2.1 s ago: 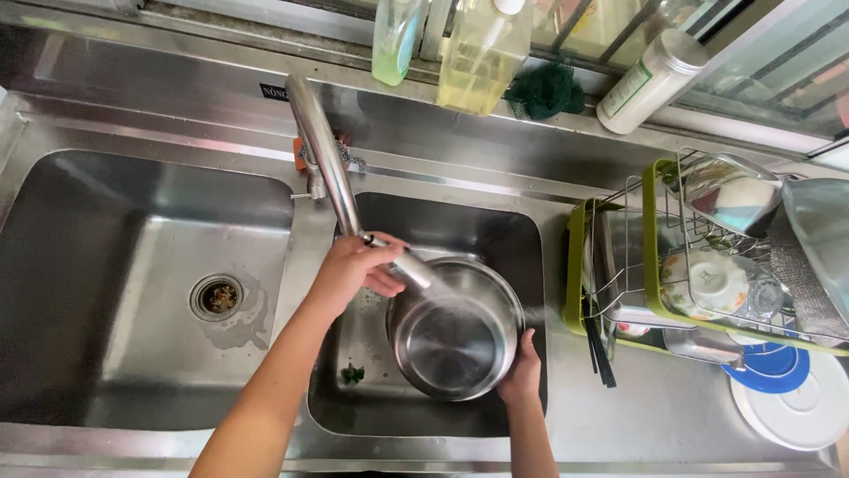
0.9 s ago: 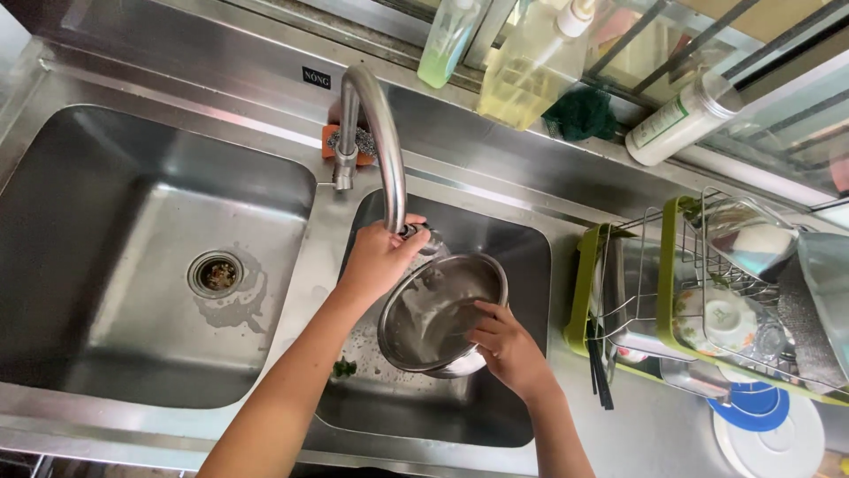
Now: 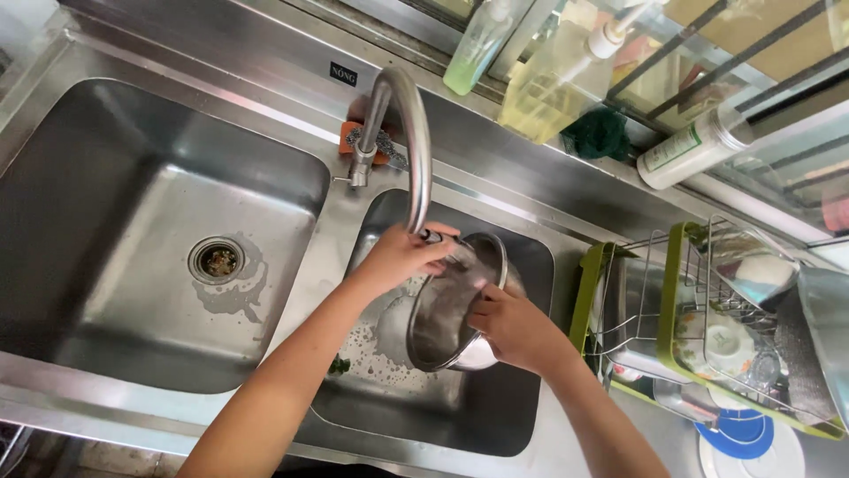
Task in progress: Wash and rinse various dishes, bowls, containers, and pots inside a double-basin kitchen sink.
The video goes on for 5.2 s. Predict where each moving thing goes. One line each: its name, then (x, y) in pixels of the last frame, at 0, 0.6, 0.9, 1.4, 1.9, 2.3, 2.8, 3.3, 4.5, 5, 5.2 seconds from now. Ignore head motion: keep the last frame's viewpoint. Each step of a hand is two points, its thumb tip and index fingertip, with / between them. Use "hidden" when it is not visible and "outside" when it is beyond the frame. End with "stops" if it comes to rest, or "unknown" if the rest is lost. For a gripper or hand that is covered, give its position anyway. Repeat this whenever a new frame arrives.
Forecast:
stainless steel pot: (462, 304) (478, 294) (469, 285) (477, 284) (466, 283) (466, 284) (460, 293) (476, 301) (439, 348) (471, 324) (458, 335)
pull-out faucet spray head: (439, 246) (427, 235) (421, 237) (427, 273) (466, 253) (438, 253) (428, 263) (415, 269) (430, 265) (441, 274) (438, 274)
left hand: (450, 246)/(455, 235) (438, 240)/(435, 231) (434, 240)/(427, 238) (438, 260)/(437, 261) (454, 245)/(470, 241) (438, 246)/(443, 239) (439, 248)/(439, 250) (428, 258)/(420, 260) (434, 253)/(432, 248) (441, 256)/(447, 257) (440, 259)/(443, 263)
right hand: (485, 337)/(473, 325) (491, 336)/(488, 338) (491, 342)/(487, 334) (495, 338)/(488, 326) (503, 337)/(494, 322) (502, 339)/(492, 325) (483, 344)/(481, 336) (461, 373)/(461, 361) (501, 366)/(487, 369) (498, 365)/(478, 355) (462, 367)/(466, 365)

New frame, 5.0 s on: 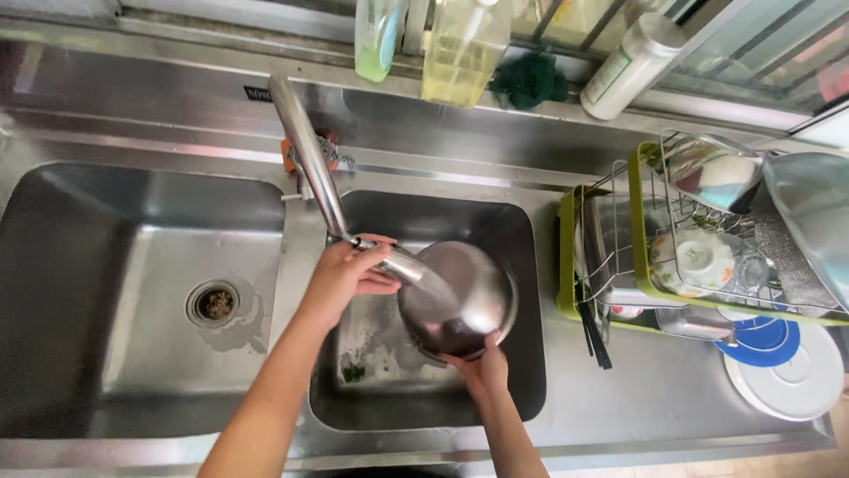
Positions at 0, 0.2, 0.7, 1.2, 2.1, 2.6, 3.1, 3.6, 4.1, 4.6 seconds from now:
stainless steel pot: (458, 301) (442, 316) (411, 325) (406, 354) outside outside hidden hidden hidden hidden
pull-out faucet spray head: (395, 263) (392, 264) (375, 266) (351, 251) (349, 265) (358, 255) (340, 274) (352, 262) stops
left hand: (382, 246)/(393, 245) (382, 250)/(391, 252) (370, 250)/(371, 248) (356, 245)/(351, 238) (351, 249)/(347, 247) (357, 243)/(355, 240) (350, 266)/(342, 268) (351, 285)/(344, 256) (321, 308)/(297, 278) (314, 310)/(296, 282)
right hand: (492, 335)/(472, 329) (453, 346)/(456, 344) (436, 372)/(433, 366) (451, 357)/(457, 347) outside outside (736, 310)/(738, 319) (418, 380)/(423, 378) (373, 399)/(362, 390) (372, 349)/(374, 345)

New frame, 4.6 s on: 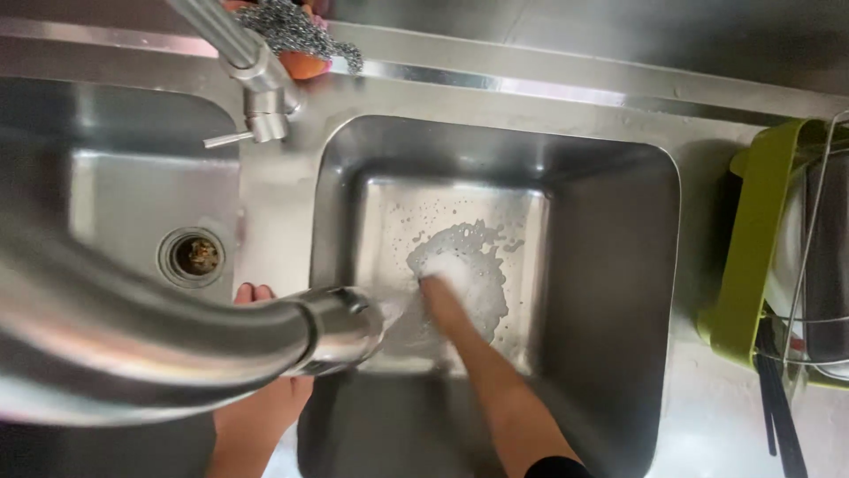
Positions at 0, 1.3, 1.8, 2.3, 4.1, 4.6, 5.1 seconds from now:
left hand: (301, 338)/(270, 296) (297, 348)/(276, 301) (303, 350)/(271, 299) (303, 346)/(288, 346) outside outside outside
right hand: (403, 327)/(406, 320) (418, 292)/(434, 301) (428, 299)/(435, 294) (420, 300)/(436, 296) unknown

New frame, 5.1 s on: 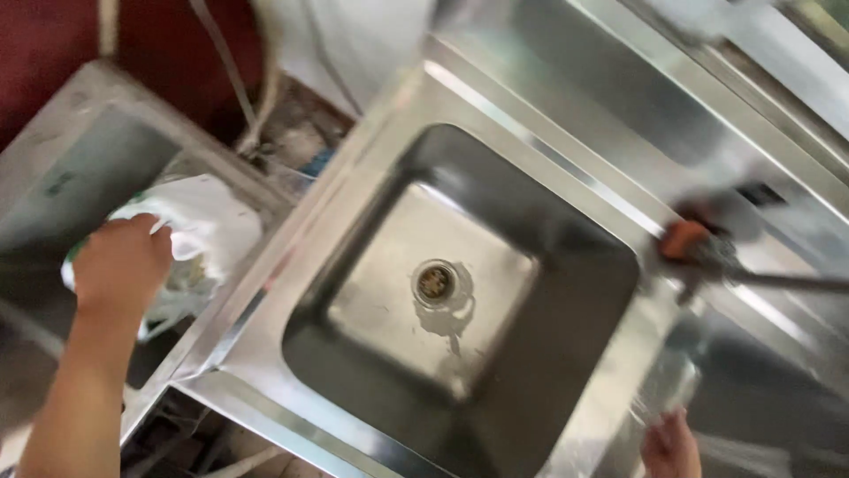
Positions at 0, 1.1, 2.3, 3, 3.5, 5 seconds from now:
pull-out faucet spray head: hidden (613, 399) (588, 351) (609, 409) (636, 384) (546, 372)
left hand: (175, 234)/(162, 232) (488, 318)/(497, 324) (642, 380)/(626, 367) (652, 429)/(650, 411) (675, 407)/(685, 393) (527, 416)/(566, 400)

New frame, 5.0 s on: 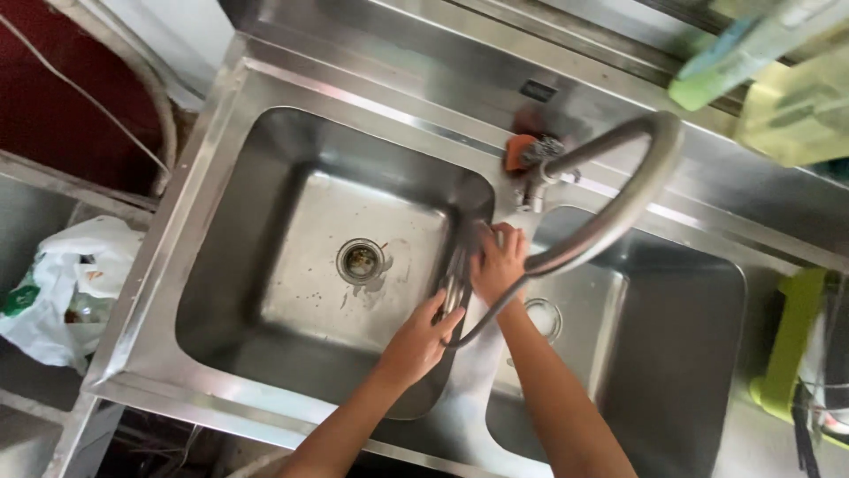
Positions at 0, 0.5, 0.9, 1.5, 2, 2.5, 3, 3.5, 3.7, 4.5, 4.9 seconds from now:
pull-out faucet spray head: (454, 297) (384, 193) (298, 180) (277, 244) (403, 346) (416, 345) (430, 357) (410, 361) (385, 350) (292, 276) (297, 276)
left hand: (439, 339)/(459, 310) (377, 221)/(394, 199) (302, 187)/(307, 177) (282, 257)/(283, 258) (394, 352)/(404, 341) (414, 349)/(418, 336) (441, 381)/(442, 357) (425, 374)/(424, 360) (404, 368)/(406, 352) (298, 280)/(299, 277) (299, 278)/(304, 271)

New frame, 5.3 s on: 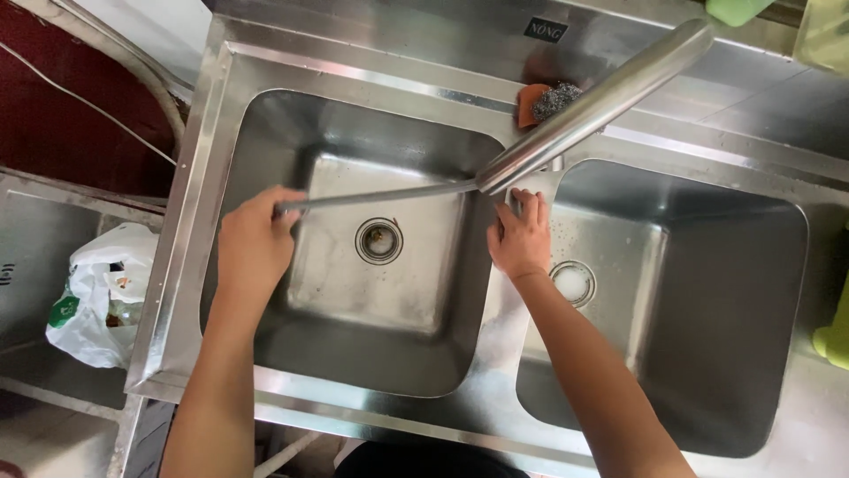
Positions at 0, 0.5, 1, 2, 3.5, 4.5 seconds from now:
pull-out faucet spray head: (283, 211) (356, 174) (410, 193) (427, 254) (560, 342) (666, 254)
left hand: (298, 213)/(301, 198) (354, 171)/(354, 159) (410, 194)/(414, 181) (425, 259)/(431, 252) (573, 348)/(555, 343) (663, 252)/(666, 241)
right hand: (496, 220)/(496, 202) (495, 222)/(497, 202) (494, 221)/(495, 199) (473, 262)/(479, 245) (510, 394)/(506, 390) (699, 415)/(703, 415)

